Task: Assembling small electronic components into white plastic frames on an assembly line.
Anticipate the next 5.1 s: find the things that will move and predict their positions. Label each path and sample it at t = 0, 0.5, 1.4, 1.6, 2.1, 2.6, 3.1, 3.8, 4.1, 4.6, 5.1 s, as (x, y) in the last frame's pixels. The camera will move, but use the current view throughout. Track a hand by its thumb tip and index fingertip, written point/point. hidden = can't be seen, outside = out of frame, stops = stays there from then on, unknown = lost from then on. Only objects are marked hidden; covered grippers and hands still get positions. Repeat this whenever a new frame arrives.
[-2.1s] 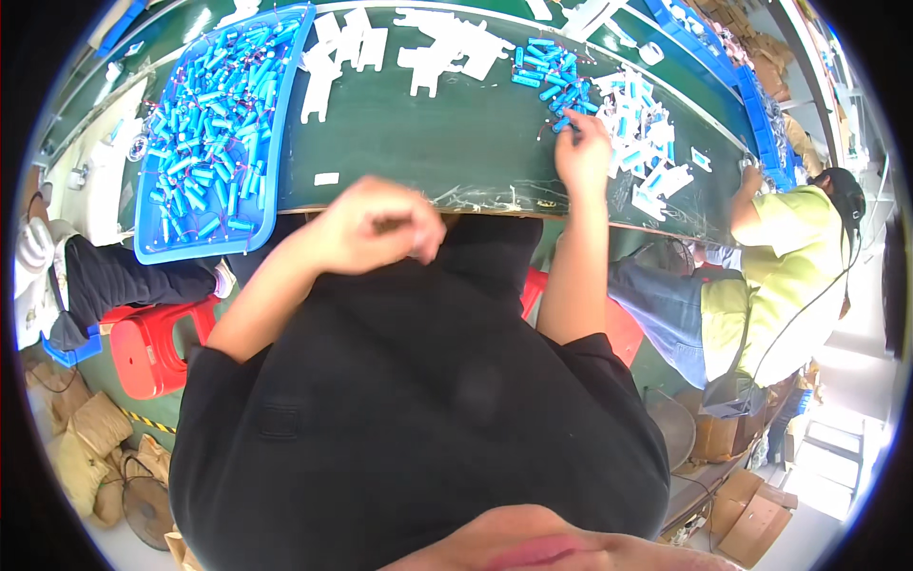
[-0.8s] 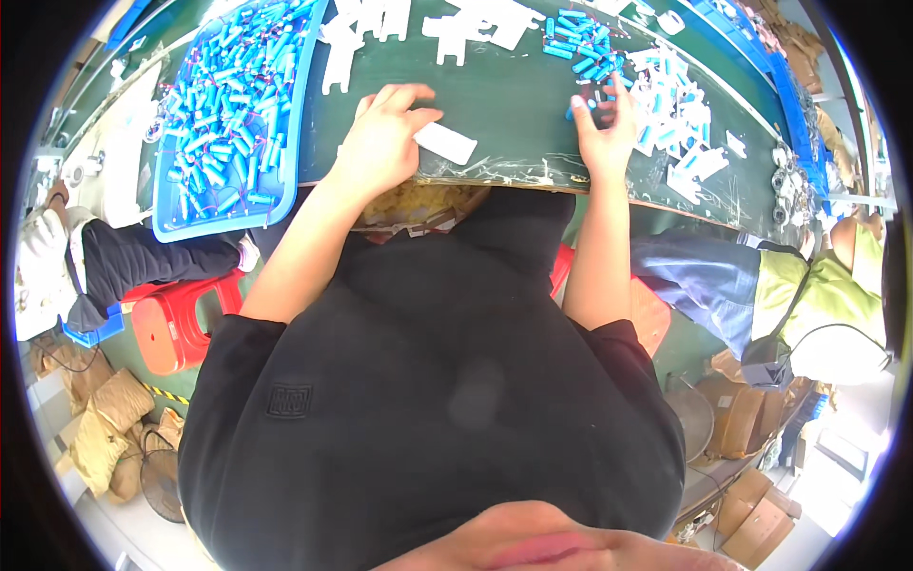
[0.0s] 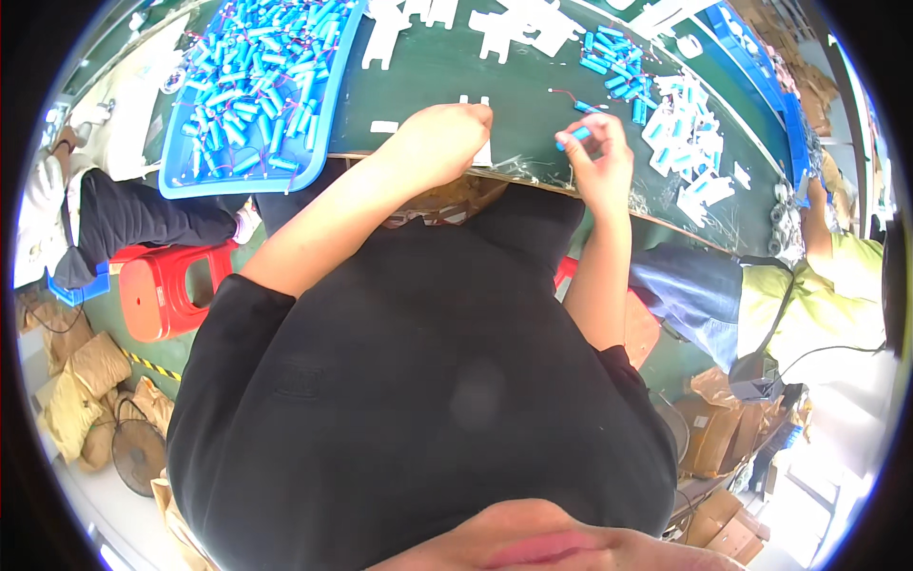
white plastic frame: (479, 134) (480, 143) (477, 122) (477, 122) (484, 126) (539, 157) (683, 132) hidden hidden hidden hidden
blue wired battery: (573, 138) (541, 126) (506, 119) (497, 127) (490, 134) (544, 166) (685, 137) hidden hidden hidden hidden
white plastic frame: hidden hidden hidden hidden hidden (518, 23) (466, 130) stops
blue wired battery: (589, 110) (589, 110) (589, 110) (589, 110) (589, 110) (589, 110) (589, 110) (532, 115) (529, 121) (528, 125) (516, 127)
left hand: (466, 140)/(466, 141) (471, 131)/(477, 122) (407, 176)/(414, 170) (404, 181)/(412, 161) (452, 165)/(449, 164) (507, 49)/(508, 35) (451, 119)/(476, 115) (451, 139)/(455, 137) (455, 137)/(458, 134) (460, 118)/(466, 105) (450, 151)/(456, 143)
right hand: (560, 135)/(584, 126) (534, 135)/(544, 117) (513, 141)/(509, 115) (503, 145)/(492, 120) (493, 166)/(489, 131) (532, 190)/(543, 163) (667, 130)/(688, 123) (545, 96)/(546, 92) (532, 108)/(535, 101) (526, 141)/(524, 111) (507, 143)/(509, 116)

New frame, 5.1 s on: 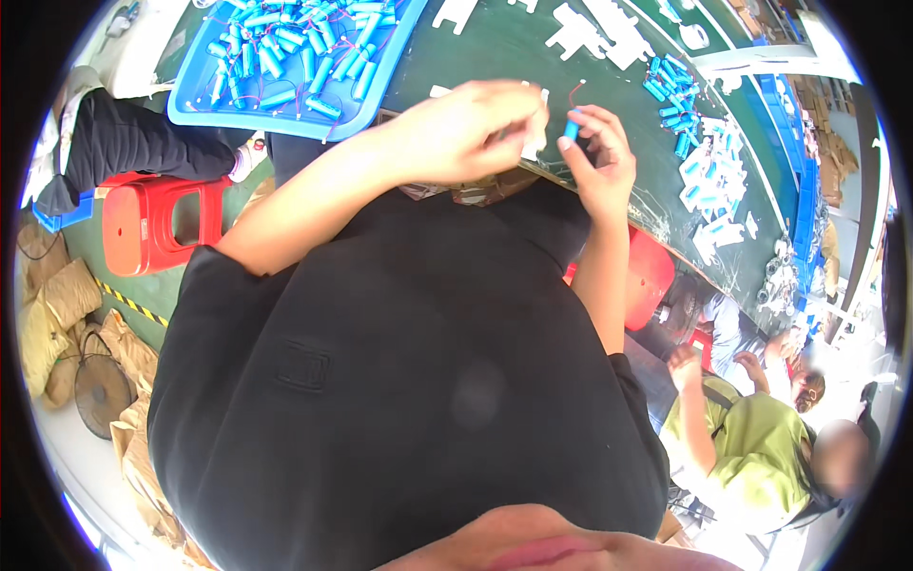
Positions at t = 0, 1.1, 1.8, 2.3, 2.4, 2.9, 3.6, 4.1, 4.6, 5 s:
white plastic frame: (536, 128) (546, 132) (721, 173) hidden hidden hidden hidden hidden hidden hidden
blue wired battery: (572, 128) (549, 138) (725, 181) hidden hidden hidden hidden hidden hidden hidden
white plastic frame: hidden hidden hidden (573, 118) (569, 135) (575, 137) (569, 144) (571, 136) (568, 137) (624, 149)
blue wired battery: hidden hidden hidden (681, 154) (674, 141) (611, 139) (611, 138) (585, 145) (568, 149) (623, 159)
left hand: (511, 138)/(521, 133) (528, 119)/(552, 121) (542, 67)/(555, 32) (560, 115)/(578, 117) (556, 130)/(574, 133) (553, 135)/(561, 139) (569, 126)/(575, 119) (478, 203)/(478, 203) (433, 164)/(450, 144) (511, 170)/(518, 161)
right hand: (558, 141)/(567, 115) (538, 155)/(553, 125) (710, 161)/(723, 160) (698, 146)/(698, 149) (692, 145)/(691, 147) (606, 150)/(616, 129) (602, 147)/(614, 127) (580, 161)/(593, 137) (563, 169)/(571, 142) (611, 173)/(633, 151)

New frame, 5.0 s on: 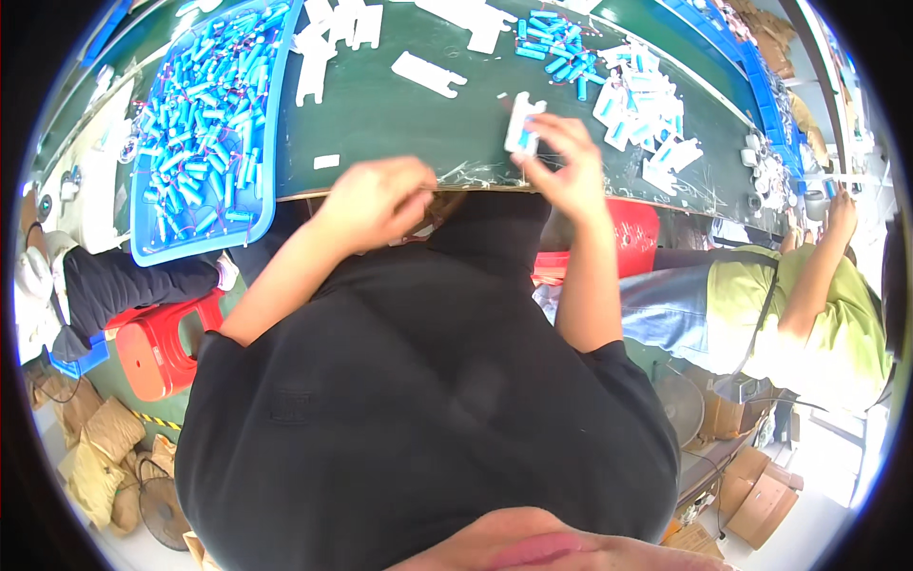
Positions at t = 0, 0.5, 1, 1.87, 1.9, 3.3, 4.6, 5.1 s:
white plastic frame: (428, 74) (431, 101) (435, 119) (440, 121) (440, 120) (434, 127) hidden hidden
blue wired battery: hidden (566, 76) (524, 114) (495, 129) (494, 128) (438, 133) hidden hidden
blue wired battery: hidden hidden hidden hidden hidden hidden (583, 88) (624, 86)
left hand: (419, 198)/(421, 187) (414, 129)/(418, 101) (426, 147)/(429, 135) (418, 131)/(420, 129) (418, 131)/(420, 128) (356, 214)/(360, 206) (418, 177)/(420, 160) (410, 172)/(421, 156)
right hand: (522, 156)/(533, 125) (560, 89)/(569, 75) (556, 79)/(555, 75) (483, 136)/(499, 119) (483, 136)/(499, 120) (444, 149)/(434, 129) (573, 91)/(586, 79) (623, 92)/(625, 71)

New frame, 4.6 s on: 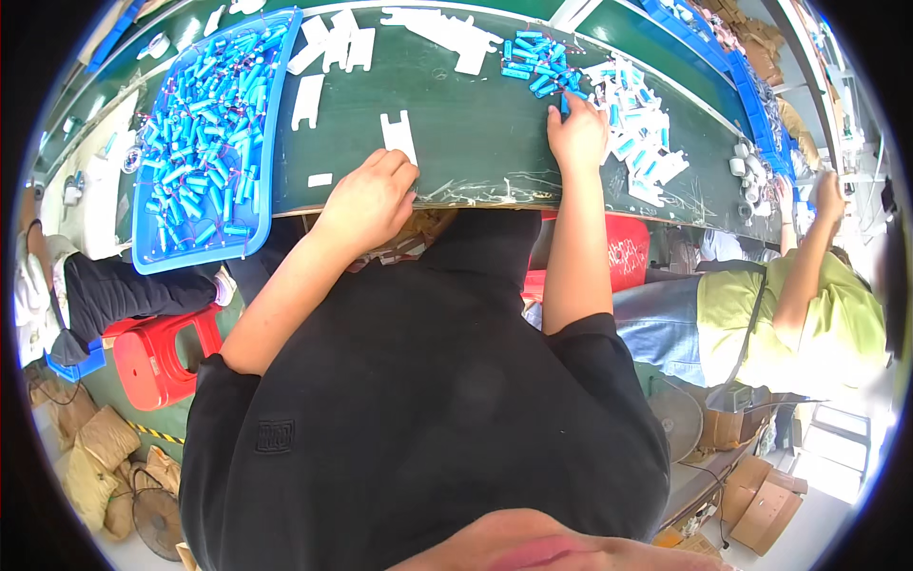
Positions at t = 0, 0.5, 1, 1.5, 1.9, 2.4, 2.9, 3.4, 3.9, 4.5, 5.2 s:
white plastic frame: (398, 140) (399, 143) (410, 150) (412, 159) (402, 151) (393, 148) (400, 147) (623, 109) hidden hidden hidden
blue wired battery: (565, 104) (604, 99) (460, 147) (457, 153) (455, 147) (404, 143) (406, 154) (626, 113) hidden hidden hidden
white plastic frame: (307, 101) (307, 101) (307, 101) (307, 101) (307, 101) (307, 101) (307, 101) (323, 94) (380, 166) (391, 176) (388, 168)
blue wired battery: hidden hidden hidden hidden hidden hidden hidden hidden (544, 94) (537, 120) (503, 108)
left hand: (404, 196)/(406, 179) (396, 191)/(407, 175) (394, 163)/(399, 160) (396, 158)/(404, 148) (390, 141)/(395, 128) (371, 245)/(374, 246) (375, 250)/(374, 245) (346, 121)/(323, 102) (352, 158)/(368, 152) (383, 183)/(376, 178) (372, 178)/(379, 169)
right hand: (555, 108)/(568, 95) (603, 105)/(604, 85) (467, 146)/(458, 129) (464, 158)/(455, 132) (450, 163)/(450, 135) (408, 164)/(404, 139) (408, 180)/(400, 149) (602, 103)/(624, 95) (547, 98)/(555, 100) (564, 87)/(563, 87) (568, 91)/(564, 97)

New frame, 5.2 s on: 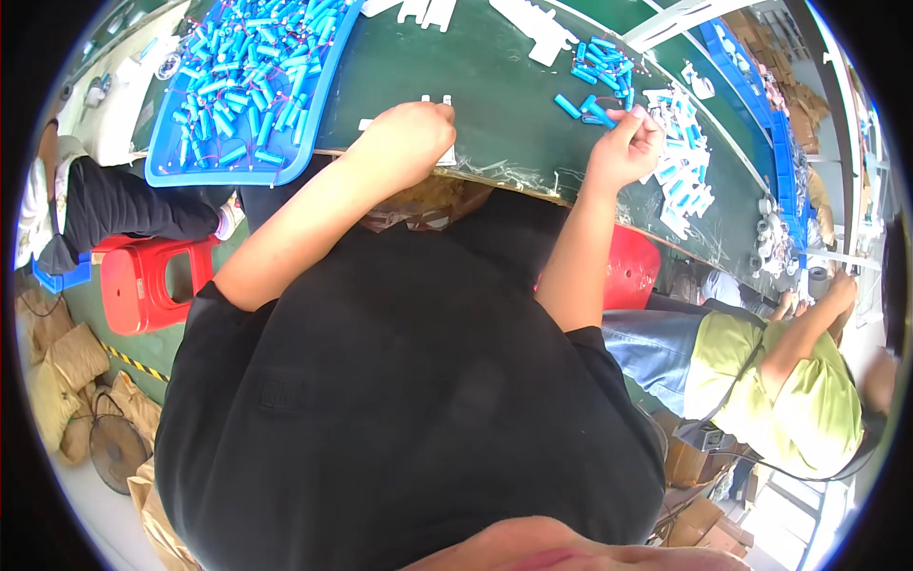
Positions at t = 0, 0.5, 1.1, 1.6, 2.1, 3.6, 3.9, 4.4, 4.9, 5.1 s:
blue wired battery: (566, 106) (509, 113) (508, 124) (515, 136) (457, 146) hidden hidden hidden hidden hidden
blue wired battery: hidden hidden hidden hidden hidden (585, 118) (585, 118) (565, 126) (525, 140) (530, 149)
blue wired battery: (601, 114) (566, 103) stops
left hand: (423, 138)/(432, 132) (429, 140)/(430, 139) (438, 124)/(437, 114) (412, 195)/(411, 193) (378, 189)/(375, 183) (428, 134)/(419, 131) (415, 132)/(416, 131) (421, 131)/(426, 129) (427, 121)/(436, 112) (433, 104)/(438, 94)
right hand: (632, 108)/(627, 112) (516, 131)/(517, 124) (501, 141)/(505, 116) (506, 155)/(506, 125) (456, 174)/(447, 150) (616, 122)/(616, 105) (622, 99)/(624, 96) (570, 101)/(569, 105) (526, 144)/(529, 118) (528, 170)/(523, 140)

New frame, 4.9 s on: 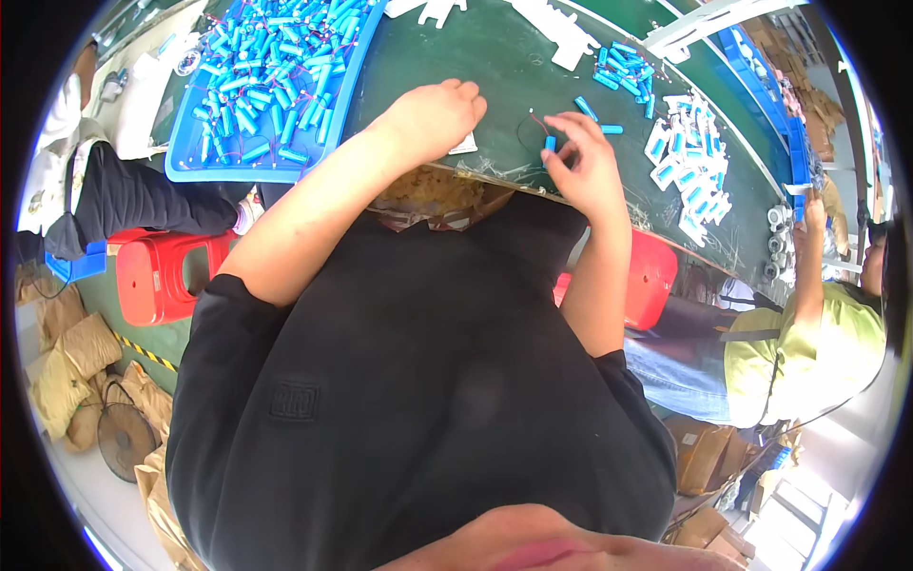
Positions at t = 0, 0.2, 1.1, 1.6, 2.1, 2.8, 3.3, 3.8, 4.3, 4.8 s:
white plastic frame: (462, 136) (463, 127) (462, 121) (477, 122) (665, 155) hidden hidden hidden hidden hidden
blue wired battery: (549, 146) (554, 154) (472, 133) (479, 128) (667, 164) hidden hidden hidden hidden hidden
white plastic frame: hidden hidden hidden hidden (438, 56) (484, 136) (479, 127) (480, 135) (466, 117) (466, 117)
blue wired battery: (611, 128) (611, 128) (611, 128) (611, 128) (611, 128) (608, 137) (600, 135) (541, 148) (539, 151) (483, 124)
left hand: (453, 123)/(462, 114) (460, 106)/(465, 97) (398, 198)/(408, 188) (459, 43)/(461, 20) (444, 106)/(442, 71) (455, 128)/(479, 125) (455, 133)/(461, 134) (463, 136)/(472, 131) (459, 185)/(462, 183) (405, 180)/(407, 172)
right hand: (551, 150)/(553, 124) (551, 175)/(547, 145) (471, 158)/(458, 129) (478, 152)/(481, 124) (653, 152)/(668, 138) (607, 146)/(607, 130) (599, 143)/(608, 111) (536, 144)/(546, 115) (532, 168)/(539, 135) (497, 148)/(495, 123)

